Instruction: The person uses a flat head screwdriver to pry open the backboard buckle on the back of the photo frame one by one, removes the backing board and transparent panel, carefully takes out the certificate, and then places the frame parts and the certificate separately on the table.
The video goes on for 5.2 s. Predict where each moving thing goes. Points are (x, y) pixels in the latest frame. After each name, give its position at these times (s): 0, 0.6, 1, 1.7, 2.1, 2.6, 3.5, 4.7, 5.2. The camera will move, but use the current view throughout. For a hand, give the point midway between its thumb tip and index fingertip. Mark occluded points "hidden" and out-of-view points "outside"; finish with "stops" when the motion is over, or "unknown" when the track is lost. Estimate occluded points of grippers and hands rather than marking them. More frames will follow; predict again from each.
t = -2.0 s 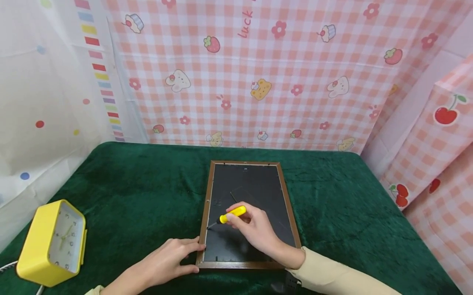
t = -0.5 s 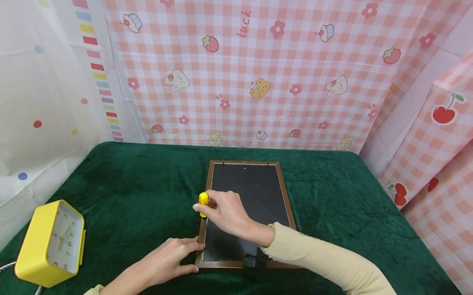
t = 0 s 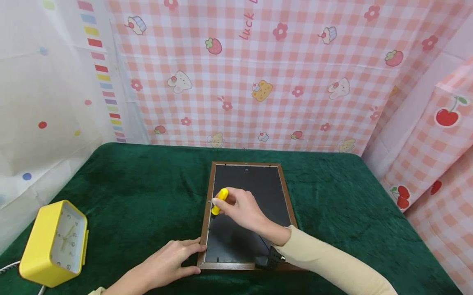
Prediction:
yellow-handled flat head screwdriver: (217, 208) (219, 209) (254, 166) (275, 170) (278, 170) (299, 175) (336, 203) (329, 209) (285, 169)
left hand: (205, 255) (206, 255) (205, 255) (205, 256) (204, 254) (195, 229) (192, 198) (198, 194) (195, 209)
right hand: (214, 200) (219, 196) (256, 153) (273, 159) (274, 160) (293, 165) (322, 191) (313, 194) (285, 160)

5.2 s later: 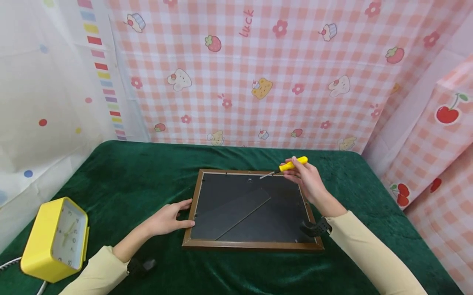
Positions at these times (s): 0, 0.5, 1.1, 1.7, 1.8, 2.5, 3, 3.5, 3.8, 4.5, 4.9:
yellow-handled flat head screwdriver: (285, 167) (242, 174) (226, 176) (224, 175) (224, 175) (214, 169) (214, 170) (209, 167) (204, 161) (204, 162) (208, 168)
right hand: (285, 158) (245, 166) (230, 171) (229, 169) (229, 169) (216, 162) (215, 163) (209, 161) (202, 160) (201, 160) (207, 164)

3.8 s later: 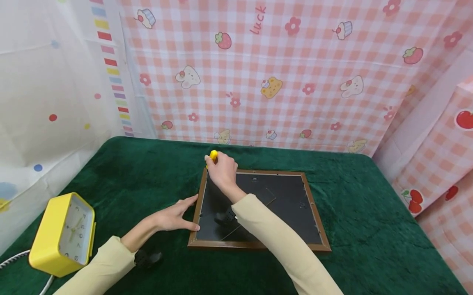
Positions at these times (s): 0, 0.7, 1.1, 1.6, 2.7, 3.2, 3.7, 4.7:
yellow-handled flat head screwdriver: (211, 161) (211, 161) (215, 168) (229, 167) (227, 207) (229, 207) (227, 206) (204, 196)
left hand: (199, 207) (200, 207) (200, 207) (201, 210) (197, 230) stops
right hand: (209, 159) (209, 159) (215, 163) (230, 160) (233, 198) (234, 198) (231, 199) (202, 191)

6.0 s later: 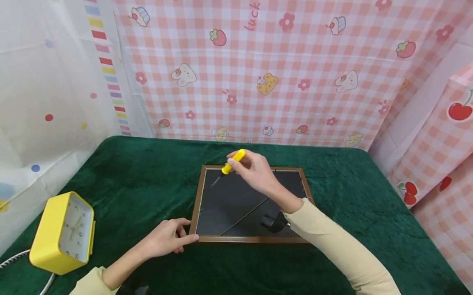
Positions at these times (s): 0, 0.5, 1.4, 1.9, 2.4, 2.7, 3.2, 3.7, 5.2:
yellow-handled flat head screwdriver: (228, 167) (277, 175) (304, 199) (299, 203) (291, 204) (291, 204) (290, 205) (291, 204) (295, 204)
left hand: (197, 225) (197, 225) (214, 228) (222, 235) (227, 234) (228, 234) (228, 233) (240, 236) (241, 235)
right hand: (227, 160) (278, 163) (297, 176) (290, 179) (277, 182) (277, 181) (276, 183) (278, 182) (283, 180)

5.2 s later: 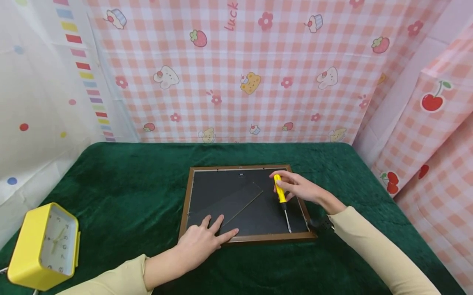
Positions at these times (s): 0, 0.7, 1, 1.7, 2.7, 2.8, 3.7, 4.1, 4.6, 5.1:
yellow-handled flat head screwdriver: (282, 201) (284, 202) (282, 202) (280, 204) (285, 203) (286, 203) (293, 213) (294, 221) (288, 203) (285, 203)
left hand: (230, 235) (230, 234) (230, 234) (253, 240) (256, 236) stops
right hand: (270, 178) (273, 179) (269, 180) (267, 182) (274, 181) (276, 181) (284, 198) (287, 207) (277, 183) (273, 181)

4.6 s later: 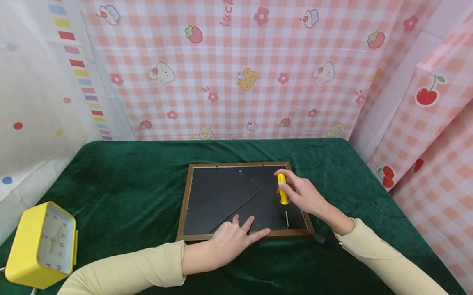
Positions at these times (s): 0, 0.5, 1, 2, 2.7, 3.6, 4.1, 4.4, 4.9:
yellow-handled flat head screwdriver: (285, 199) (282, 199) (286, 197) (288, 210) (292, 206) (294, 198) (297, 198) (302, 195) (303, 199)
left hand: (253, 231) (253, 230) (253, 230) (252, 230) (253, 230) (239, 228) (185, 185) (189, 186) (190, 188)
right hand: (274, 179) (270, 178) (275, 176) (280, 198) (284, 192) (289, 177) (294, 176) (300, 175) (302, 181)

